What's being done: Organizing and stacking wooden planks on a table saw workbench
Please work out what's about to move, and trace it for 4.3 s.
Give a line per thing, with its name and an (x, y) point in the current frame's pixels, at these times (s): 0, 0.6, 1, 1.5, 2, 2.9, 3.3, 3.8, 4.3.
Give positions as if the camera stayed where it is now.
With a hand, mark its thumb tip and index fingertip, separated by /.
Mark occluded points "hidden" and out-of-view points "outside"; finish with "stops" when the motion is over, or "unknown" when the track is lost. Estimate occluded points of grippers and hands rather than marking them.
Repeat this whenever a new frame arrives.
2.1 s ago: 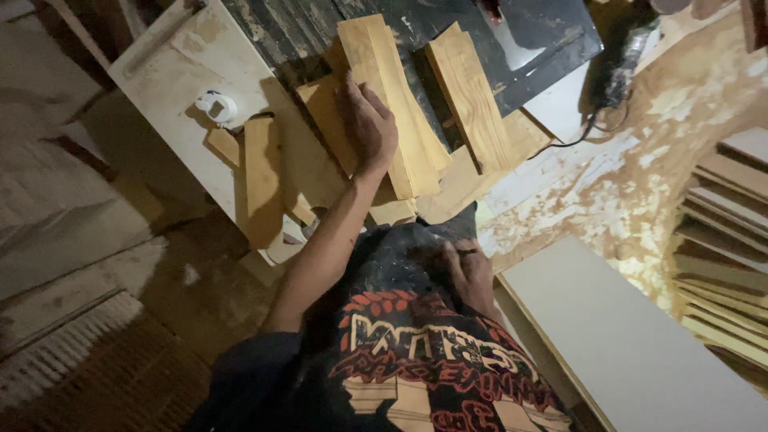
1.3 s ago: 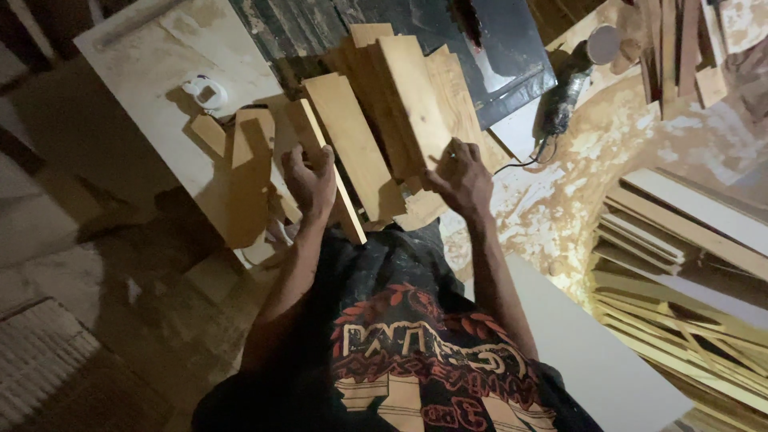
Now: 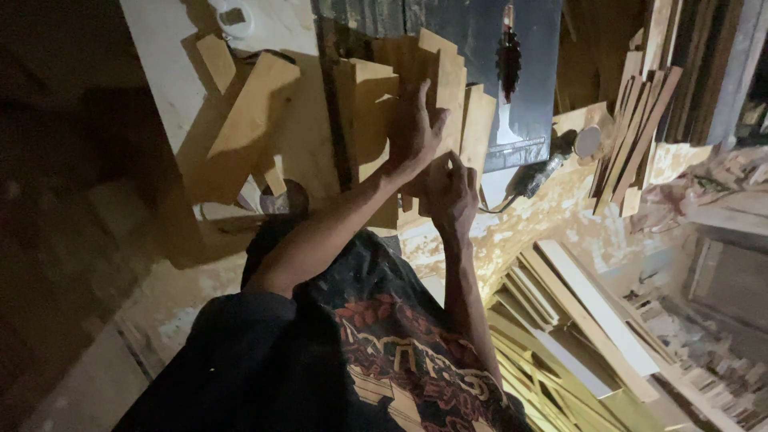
narrow wooden strip: (439, 122) (441, 123) (442, 123) (444, 130) (445, 131) (421, 125) (423, 127) (426, 117) (422, 110)
dark pen: hidden hidden hidden (439, 218) (439, 221) (473, 257) (499, 206) (489, 90) (462, 179)
left hand: (447, 108)/(428, 78) (443, 104)/(430, 81) (439, 102)/(429, 77) (429, 89)/(444, 27) (429, 84)/(430, 83) (414, 84)/(406, 71) (421, 86)/(416, 71) (427, 91)/(420, 75) (418, 92)/(418, 70)
right hand: (433, 175)/(447, 153) (429, 178)/(444, 160) (429, 171)/(443, 167) (423, 216)/(433, 212) (430, 216)/(438, 213) (464, 256)/(468, 248) (506, 205)/(494, 197) (495, 84)/(479, 70) (460, 160)/(452, 153)

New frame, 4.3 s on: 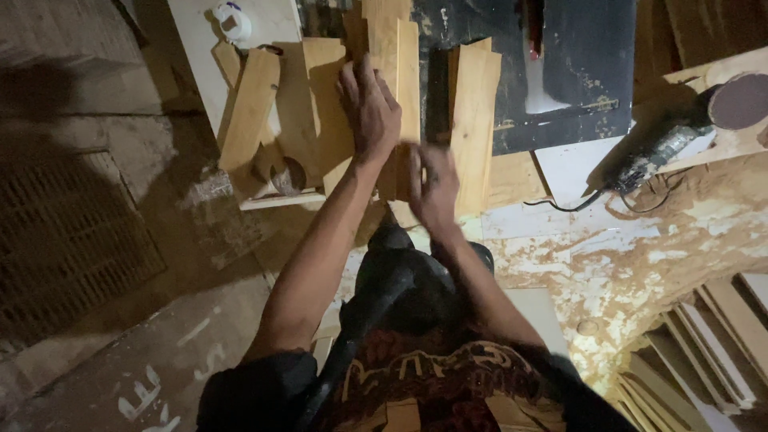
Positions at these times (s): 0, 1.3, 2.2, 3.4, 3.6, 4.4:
narrow wooden strip: (384, 98) (394, 98) (349, 137) (345, 60) (288, 47) (391, 75)
dark pen: (425, 175) hidden (406, 145) (408, 150) (439, 173) (368, 124)
light wooden plank: (408, 102) (408, 102) (392, 94) (398, 95) (462, 119) (471, 139)
left hand: (377, 79)/(369, 56) (393, 61)/(384, 44) (349, 107)/(341, 101) (307, 26)/(312, 25) outside (408, 45)/(396, 20)
right hand: (416, 152)/(412, 145) (689, 326)/(680, 321) (378, 166)/(420, 135) (383, 165)/(421, 140) (417, 186)/(460, 168) (354, 119)/(370, 115)

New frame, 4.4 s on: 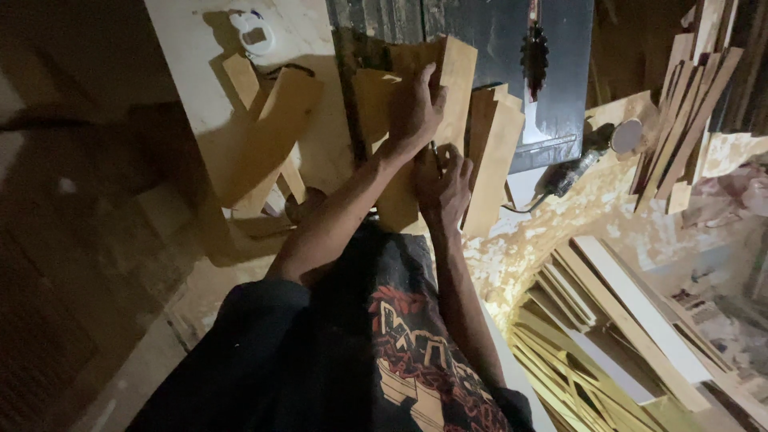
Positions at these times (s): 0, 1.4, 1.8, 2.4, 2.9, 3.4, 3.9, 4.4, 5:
narrow wooden strip: (444, 114) (443, 119) (438, 125) (439, 120) (426, 120) (415, 118) (421, 115) (414, 108) (387, 117)
dark pen: (437, 160) (428, 195) (422, 196) (494, 233) (504, 170) (475, 111) (467, 184) (461, 245) hidden
light wooden plank: (463, 102) (463, 102) (463, 102) (463, 102) (463, 102) (463, 102) (463, 102) (463, 102) (447, 114)
left hand: (445, 86)/(433, 62) (445, 66)/(439, 68) unknown
right hand: (422, 155)/(437, 152) (421, 204)/(434, 193) (416, 197)/(430, 196) (485, 232)/(478, 226) (500, 155)/(486, 147) (468, 104)/(460, 97) (502, 119)/(494, 112) (455, 241)/(447, 239) (449, 178)/(470, 145)

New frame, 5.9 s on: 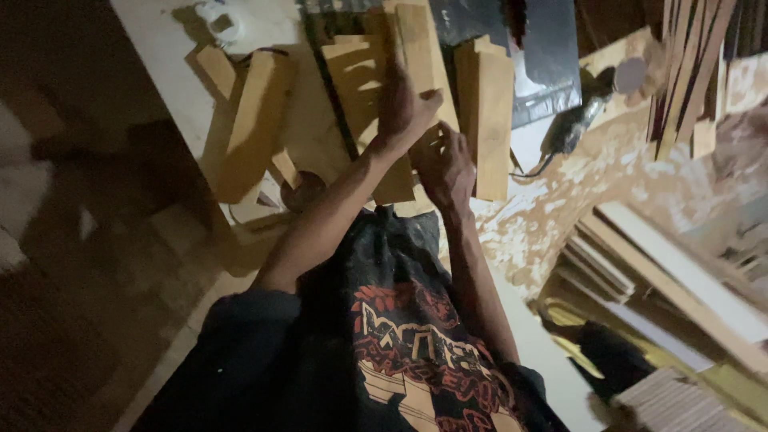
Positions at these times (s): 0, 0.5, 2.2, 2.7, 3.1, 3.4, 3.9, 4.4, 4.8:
narrow wooden strip: (422, 90) (416, 80) (443, 110) (439, 110) (400, 109) (376, 109) (378, 113) (409, 107) (422, 100)
dark pen: hidden hidden hidden hidden (514, 158) (486, 120) (475, 136) (448, 172) (438, 177)
left hand: (438, 90)/(399, 47) (414, 66)/(389, 40) unknown
right hand: (414, 153)/(436, 125) (409, 143)/(428, 118) (439, 174)/(450, 167) (439, 174)/(455, 166) (540, 155)/(503, 150) (500, 117)/(477, 110) (481, 134)/(462, 120) (446, 167)/(447, 158) (426, 172)/(451, 170)

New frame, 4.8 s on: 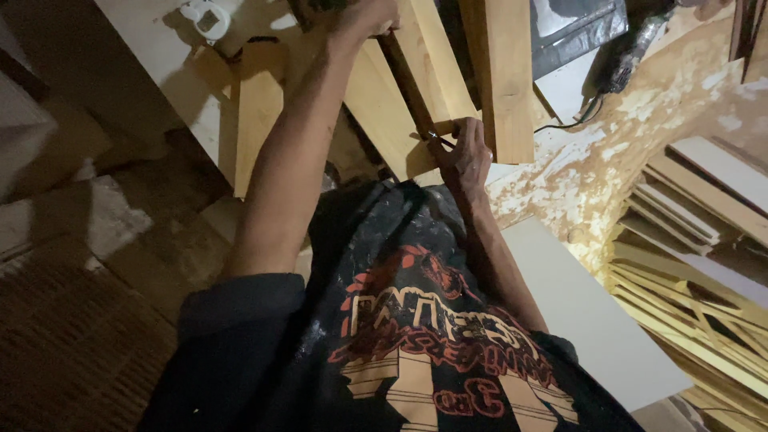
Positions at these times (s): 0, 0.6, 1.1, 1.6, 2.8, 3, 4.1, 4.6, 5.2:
narrow wooden strip: (420, 58) (410, 63) (384, 60) (382, 60) (399, 57) (391, 57) (375, 106) (372, 102) (356, 89)
dark pen: (440, 140) (436, 71) outside (485, 168) hidden hidden hidden hidden hidden
left hand: (401, 25)/(386, 30) (389, 28)/(388, 18) (365, 35)/(356, 32) (365, 39)/(357, 32) (374, 53)/(362, 27) (394, 28)/(344, 7) (377, 80)/(334, 54) (342, 95)/(310, 83) (356, 86)/(323, 68)
right hand: (428, 137)/(454, 131) (481, 122)/(477, 117) outside (463, 153)/(460, 157) unknown

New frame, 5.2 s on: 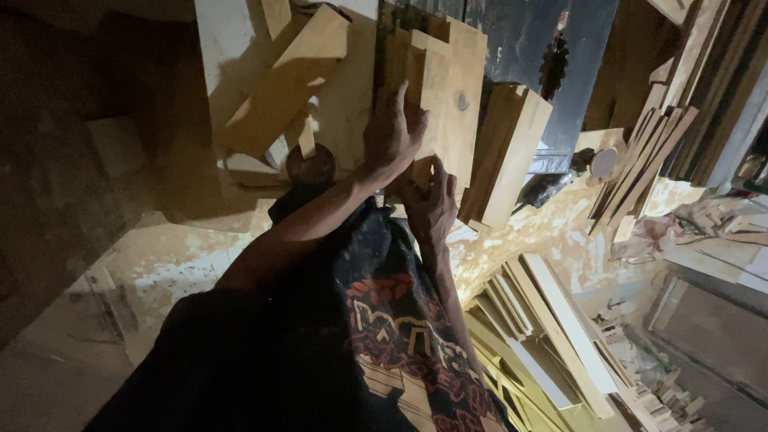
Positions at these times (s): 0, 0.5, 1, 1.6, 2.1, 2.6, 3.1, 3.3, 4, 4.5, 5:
narrow wooden strip: (422, 114) (422, 107) (423, 111) (426, 117) (428, 120) (420, 121) (398, 120) (410, 128) (403, 122) (396, 125) (391, 127)
dark pen: hidden hidden hidden hidden (423, 214) (421, 219) (419, 224) (419, 226) (496, 146) (487, 129) (478, 110)
left hand: (424, 112)/(407, 79) (418, 114)/(408, 85) (413, 105)/(406, 54) (413, 85)/(425, 33) (412, 92)/(419, 40) (414, 96)/(417, 26) (395, 87)/(391, 37) (404, 91)/(413, 29) (394, 91)/(392, 65) (390, 101)/(377, 79) (381, 114)/(379, 91)
right hand: (405, 182)/(434, 157) (405, 181)/(430, 156) (402, 177)/(428, 156) (412, 210)/(426, 208) (417, 208)/(425, 206) (414, 212)/(433, 206) (414, 221)/(414, 210) (415, 220)/(407, 220) (502, 146)/(481, 138) (475, 141)/(462, 143) (478, 96)/(465, 96)

